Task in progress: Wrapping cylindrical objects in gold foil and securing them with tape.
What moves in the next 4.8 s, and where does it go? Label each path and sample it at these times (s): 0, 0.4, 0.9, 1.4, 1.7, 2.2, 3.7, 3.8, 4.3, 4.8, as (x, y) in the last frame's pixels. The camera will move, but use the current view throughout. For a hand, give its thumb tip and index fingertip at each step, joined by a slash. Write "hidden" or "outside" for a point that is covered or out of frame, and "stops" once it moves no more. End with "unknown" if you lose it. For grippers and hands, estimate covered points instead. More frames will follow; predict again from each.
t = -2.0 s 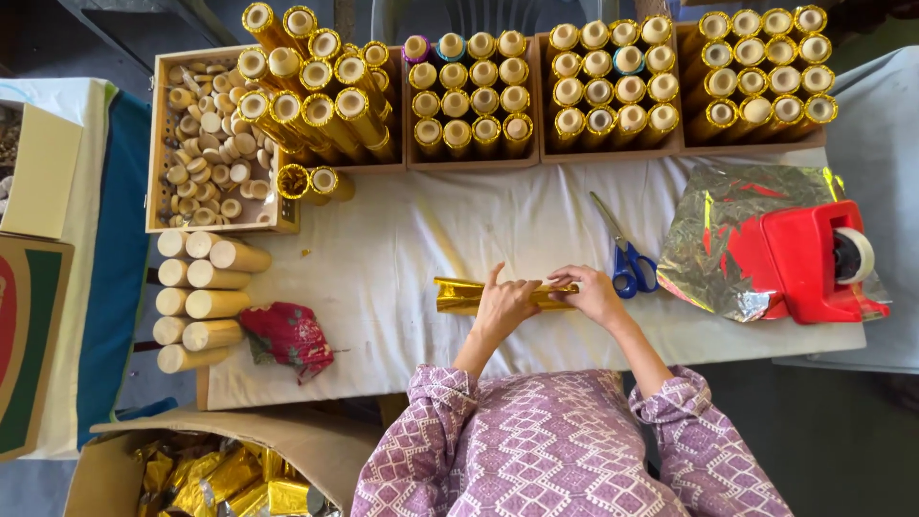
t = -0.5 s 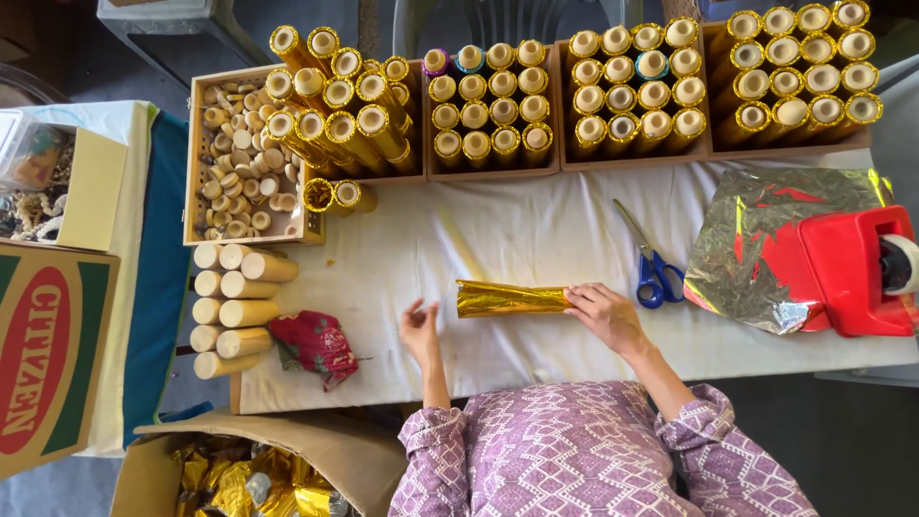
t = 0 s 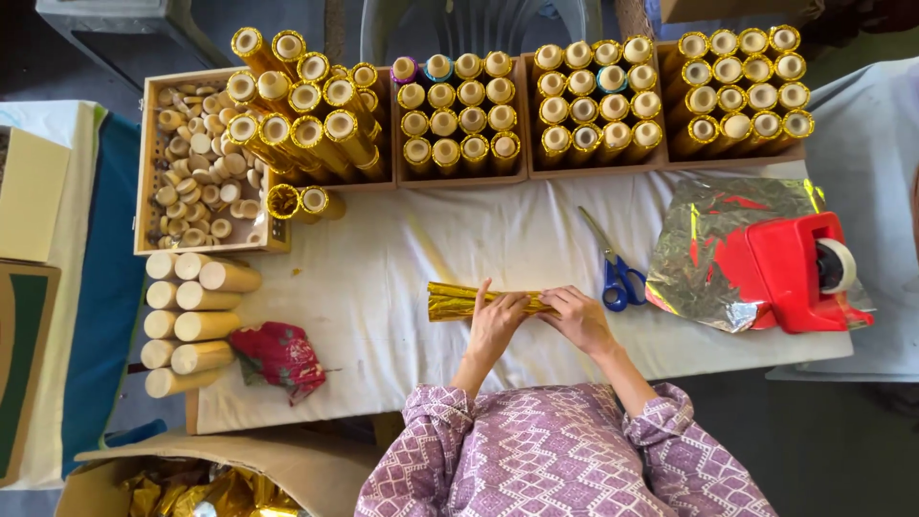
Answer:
left hand: (525, 315)/(527, 299) (523, 310)/(528, 296) (515, 310)/(518, 300) (428, 297)/(406, 289) (436, 307)/(421, 296) (448, 282)/(438, 273) (526, 312)/(525, 290) stops
right hand: (540, 317)/(542, 299) (548, 313)/(560, 286) (541, 317)/(539, 297) (541, 310)/(539, 291) (539, 311)/(537, 292) (540, 311)/(538, 292) (544, 309)/(541, 293) (549, 306)/(545, 295) (786, 302)/(796, 300) (844, 310)/(855, 315)

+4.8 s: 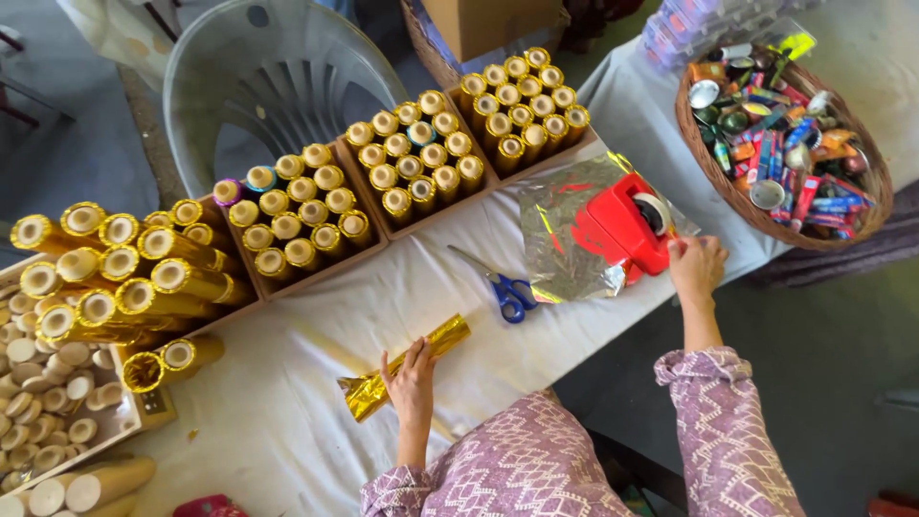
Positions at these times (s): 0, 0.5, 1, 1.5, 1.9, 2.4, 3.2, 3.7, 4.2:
strip of clear tape: hidden hidden (676, 228) (683, 237) (682, 241) (689, 248) (687, 255) (685, 255) (691, 261)
right hand: (672, 243)/(681, 243) (676, 239)/(688, 241) (686, 234)/(687, 230) (689, 240)/(703, 234) (696, 247)/(710, 247) (698, 247)/(719, 249) (691, 258)/(705, 259) stops

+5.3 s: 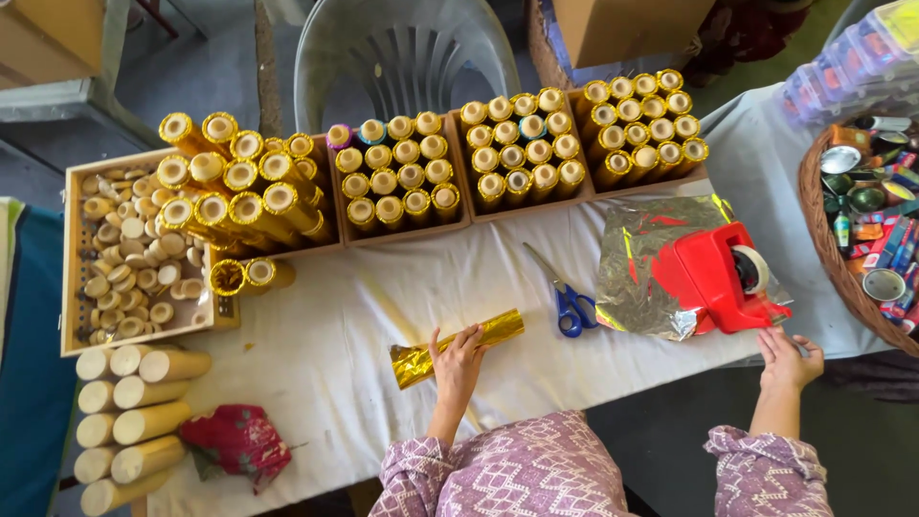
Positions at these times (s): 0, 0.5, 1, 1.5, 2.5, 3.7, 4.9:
right hand: (776, 327)/(800, 333) (712, 352)/(735, 350) (557, 338)/(558, 331) (506, 331)/(509, 312) (509, 337)/(508, 329) (503, 329)/(516, 328) (505, 329)/(519, 327)

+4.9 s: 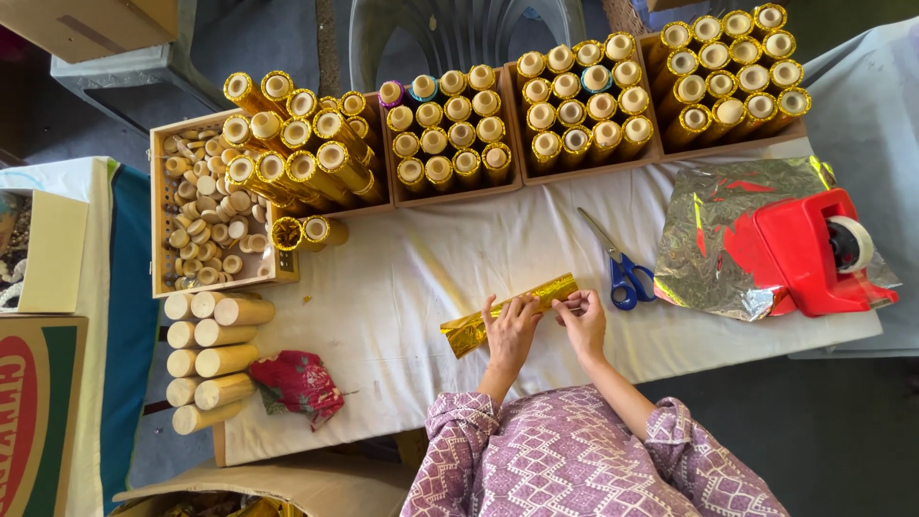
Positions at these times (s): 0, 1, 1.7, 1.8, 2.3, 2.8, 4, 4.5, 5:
gold foil-wrapped cylinder: (510, 313) (509, 311) (513, 322) (509, 315) (565, 250) (569, 248) (554, 255) (563, 263) (546, 285)
left hand: (538, 316)/(535, 299) (536, 310)/(531, 295) (535, 318)/(536, 303) (522, 317)/(518, 301) (528, 315)/(524, 296) (533, 307)/(526, 289) (510, 306)/(544, 303) (522, 309)/(536, 305) (500, 313)/(504, 300)
right hand: (555, 300)/(571, 298) (544, 330)/(553, 287) (548, 320)/(533, 286) (547, 316)/(535, 287) (570, 269)/(559, 269) (571, 273)/(551, 273) (549, 301)/(556, 269) (544, 315)/(552, 280) (535, 304)/(555, 279)

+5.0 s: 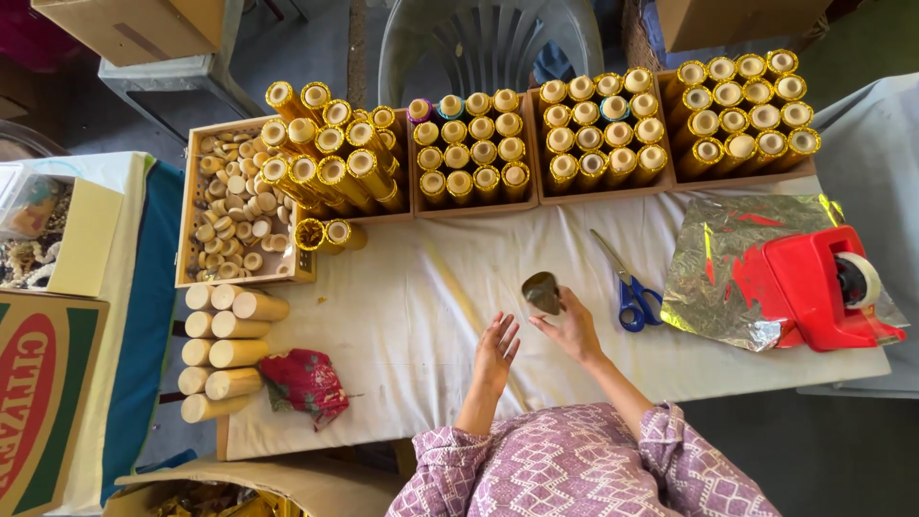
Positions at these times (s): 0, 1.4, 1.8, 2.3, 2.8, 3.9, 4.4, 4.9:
blue-handled scissors: (626, 283) (617, 302) (613, 335) (620, 335) (621, 346) (624, 328) (607, 317) (607, 314)
left hand: (496, 324)/(501, 313) (537, 305)/(527, 291) (591, 332)/(555, 302) (525, 318)/(518, 284) (566, 312)/(573, 280) (561, 296)/(569, 284) stops
right hand: (531, 317)/(551, 294) (621, 334)/(626, 322) (620, 372)/(636, 347) (627, 368)/(643, 347) (630, 373)/(646, 358) (622, 381)/(655, 324) (606, 356)/(636, 315) (609, 344)/(640, 320)

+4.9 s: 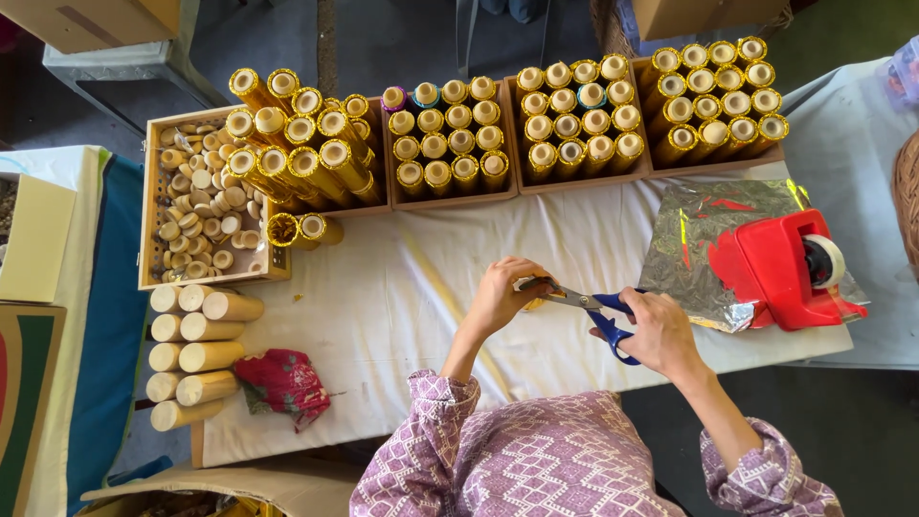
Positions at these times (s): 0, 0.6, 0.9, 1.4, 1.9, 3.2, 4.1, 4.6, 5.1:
blue-handled scissors: (590, 303) (591, 303) (589, 307) (585, 301) (585, 298) (593, 302) (597, 282) stops
left hand: (550, 290)/(551, 280) (549, 291)/(549, 277) (549, 290)/(546, 276) (551, 290)/(544, 276) (550, 291)/(543, 276) (326, 395)/(324, 384) unknown
right hand: (593, 332)/(623, 308) (622, 316)/(626, 307) (592, 330)/(624, 310) (583, 334)/(610, 297) (586, 322)/(613, 301) (604, 315)/(616, 302) (571, 306)/(576, 278) (539, 319)/(541, 278) (535, 315)/(546, 289)

